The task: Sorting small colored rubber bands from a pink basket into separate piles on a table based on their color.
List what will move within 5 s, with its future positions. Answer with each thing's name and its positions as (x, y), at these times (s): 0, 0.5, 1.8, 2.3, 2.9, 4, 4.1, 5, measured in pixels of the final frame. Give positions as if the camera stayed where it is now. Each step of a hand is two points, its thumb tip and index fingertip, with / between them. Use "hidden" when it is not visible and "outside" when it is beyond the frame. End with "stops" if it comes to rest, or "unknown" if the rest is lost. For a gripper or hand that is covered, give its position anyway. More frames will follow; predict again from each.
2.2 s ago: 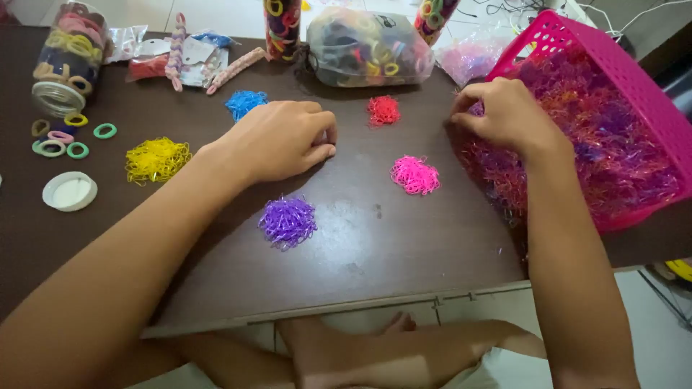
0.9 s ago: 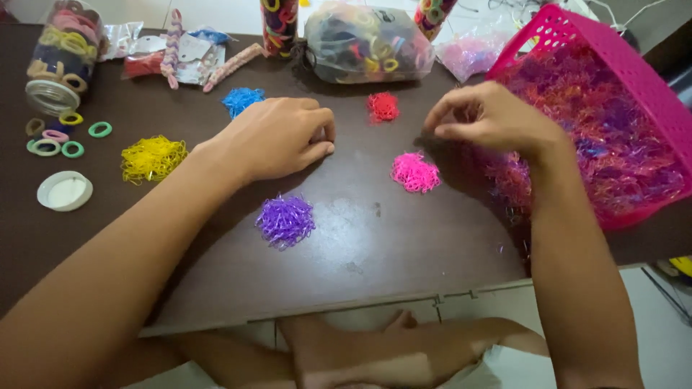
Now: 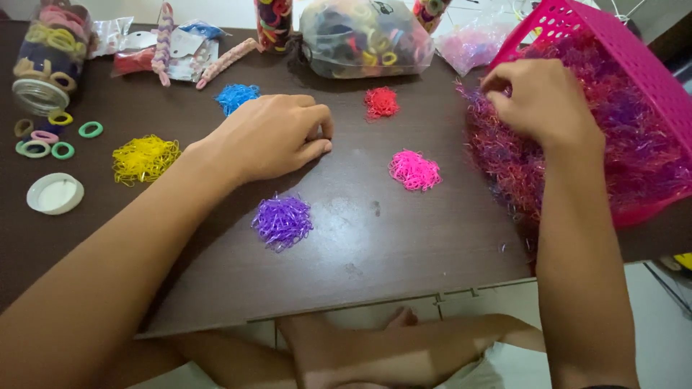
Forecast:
small purple rubber band: hidden hidden (359, 114) (363, 138) (306, 251) stops
left hand: (324, 143)/(320, 135) (324, 144)/(319, 137) (364, 136)/(366, 94) (351, 138)/(353, 121) (299, 197)/(308, 189) (321, 234)/(323, 226) (321, 233)/(324, 223) (365, 207)/(326, 196)
right hand: (496, 98)/(485, 81) (490, 91)/(486, 78) (360, 115)/(362, 117) (413, 72)/(414, 73) (462, 48)/(475, 52) (492, 92)/(482, 86) (483, 93)/(480, 85) (484, 90)/(464, 83)

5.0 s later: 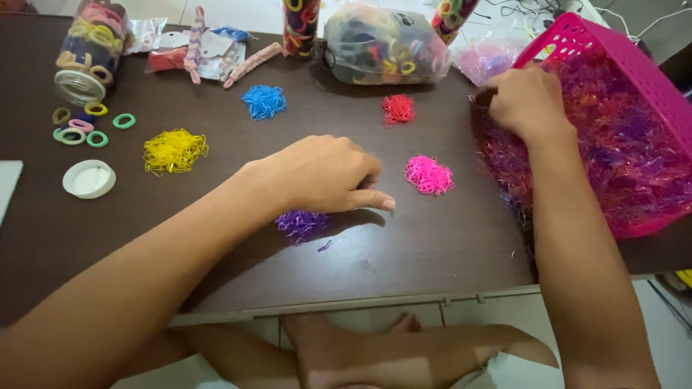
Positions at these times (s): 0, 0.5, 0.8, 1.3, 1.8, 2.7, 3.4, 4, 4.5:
small yellow rubber band: hidden hidden hidden hidden (418, 115) (168, 118) stops
small blue rubber band: hidden hidden hidden hidden hidden hidden hidden (466, 99) (482, 101)
left hand: (389, 206)/(350, 194) (388, 209)/(351, 196) (387, 211)/(349, 198) (385, 212)/(350, 198) (377, 151)/(371, 122) (186, 120)/(169, 103) (332, 181)/(306, 172) (333, 178)/(314, 169) (335, 179)/(313, 165)
right hand: (504, 101)/(484, 93) (489, 102)/(490, 89) (487, 90)/(492, 89) (486, 100)/(494, 97) (424, 118)/(424, 112) (504, 83)/(506, 77) (491, 114)/(494, 103) (477, 99)/(479, 97) (490, 107)/(493, 98)

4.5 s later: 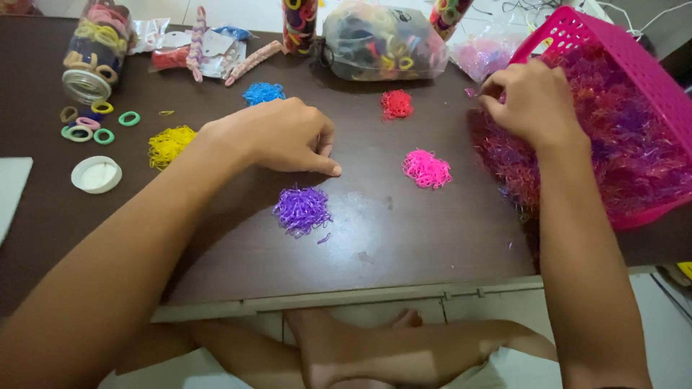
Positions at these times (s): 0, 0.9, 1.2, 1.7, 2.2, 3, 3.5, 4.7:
small blue rubber band: (479, 95) (279, 62) hidden hidden hidden hidden hidden hidden
small pink rubber band: hidden hidden hidden hidden hidden hidden (476, 81) (432, 150)
left hand: (333, 172)/(312, 159) (267, 66)/(257, 66) (252, 83)/(244, 71) (333, 121)/(330, 108) (336, 140)/(336, 133) stops
right hand: (486, 100)/(490, 92) (454, 76)/(455, 69) (501, 91)/(495, 86) (463, 106)/(468, 96) (437, 71)/(431, 65) (479, 93)/(489, 90) (481, 85)/(477, 77) (448, 145)/(439, 144)

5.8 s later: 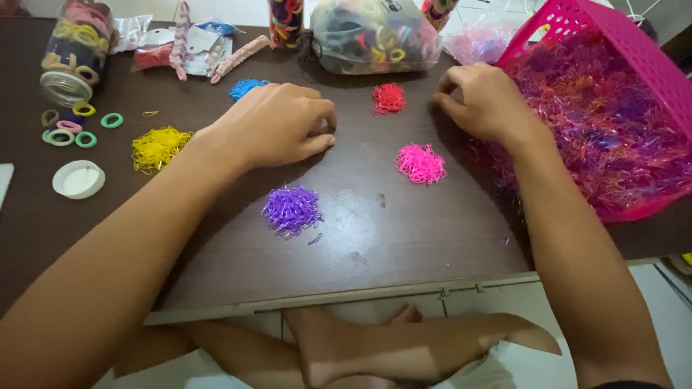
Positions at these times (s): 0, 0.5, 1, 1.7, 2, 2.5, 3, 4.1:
small purple rubber band: (436, 98) (377, 130) (309, 189) hidden hidden hidden hidden hidden
left hand: (325, 138)/(323, 129) (373, 133)/(366, 121) (301, 188)/(306, 185) (299, 237)/(334, 216) (302, 234)/(332, 219) (322, 240)/(333, 217) (326, 231)/(337, 212) (328, 224)/(340, 204)
right hand: (440, 101)/(447, 93) (384, 136)/(383, 131) (447, 75)/(445, 71) (501, 77)/(492, 68) (502, 98)/(495, 90) (503, 84)/(495, 76) (551, 227)/(546, 208) (519, 189)/(524, 182)

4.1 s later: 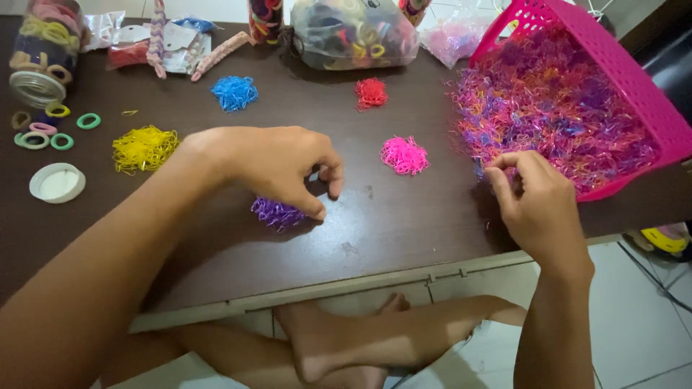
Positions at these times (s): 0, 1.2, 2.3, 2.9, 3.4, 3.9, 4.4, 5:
left hand: (316, 215)/(327, 196) (217, 124)/(170, 122) (291, 99)/(291, 77) (291, 103)/(289, 80) (292, 103)/(291, 77) (323, 108)/(318, 77) (321, 98)/(318, 90) (335, 143)/(348, 116)
right hand: (494, 174)/(498, 167) (374, 55)/(377, 49) (489, 77)/(495, 78) (465, 89)/(460, 81) (460, 93)/(466, 83) (372, 90)/(366, 79) (326, 99)/(328, 89) (398, 50)/(396, 45)

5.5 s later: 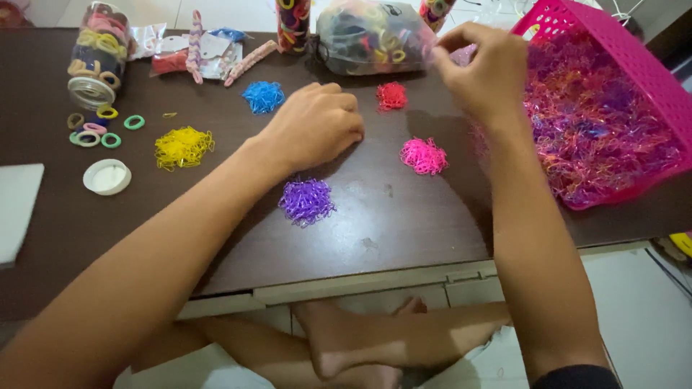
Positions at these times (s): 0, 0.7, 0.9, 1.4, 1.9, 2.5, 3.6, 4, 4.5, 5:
small red rubber band: hidden hidden (460, 82) (424, 68) (400, 76) (399, 78) (396, 83) hidden hidden hidden
left hand: (358, 134)/(354, 133) (270, 82)/(265, 78) (264, 83)/(258, 80) (264, 82)/(262, 75) (268, 79)/(266, 74) (269, 80)/(267, 71) (267, 81)/(268, 75) (289, 79)/(267, 46) (283, 101)/(280, 70) (279, 101)/(277, 81)
right hand: (439, 46)/(442, 45) (460, 85)/(464, 77) (464, 83)/(468, 80) (426, 69)/(431, 62) (407, 74)/(404, 72) (411, 80)/(404, 71) (400, 84)/(399, 78) (456, 48)/(449, 45) (481, 80)/(480, 73) (471, 89)/(479, 86)

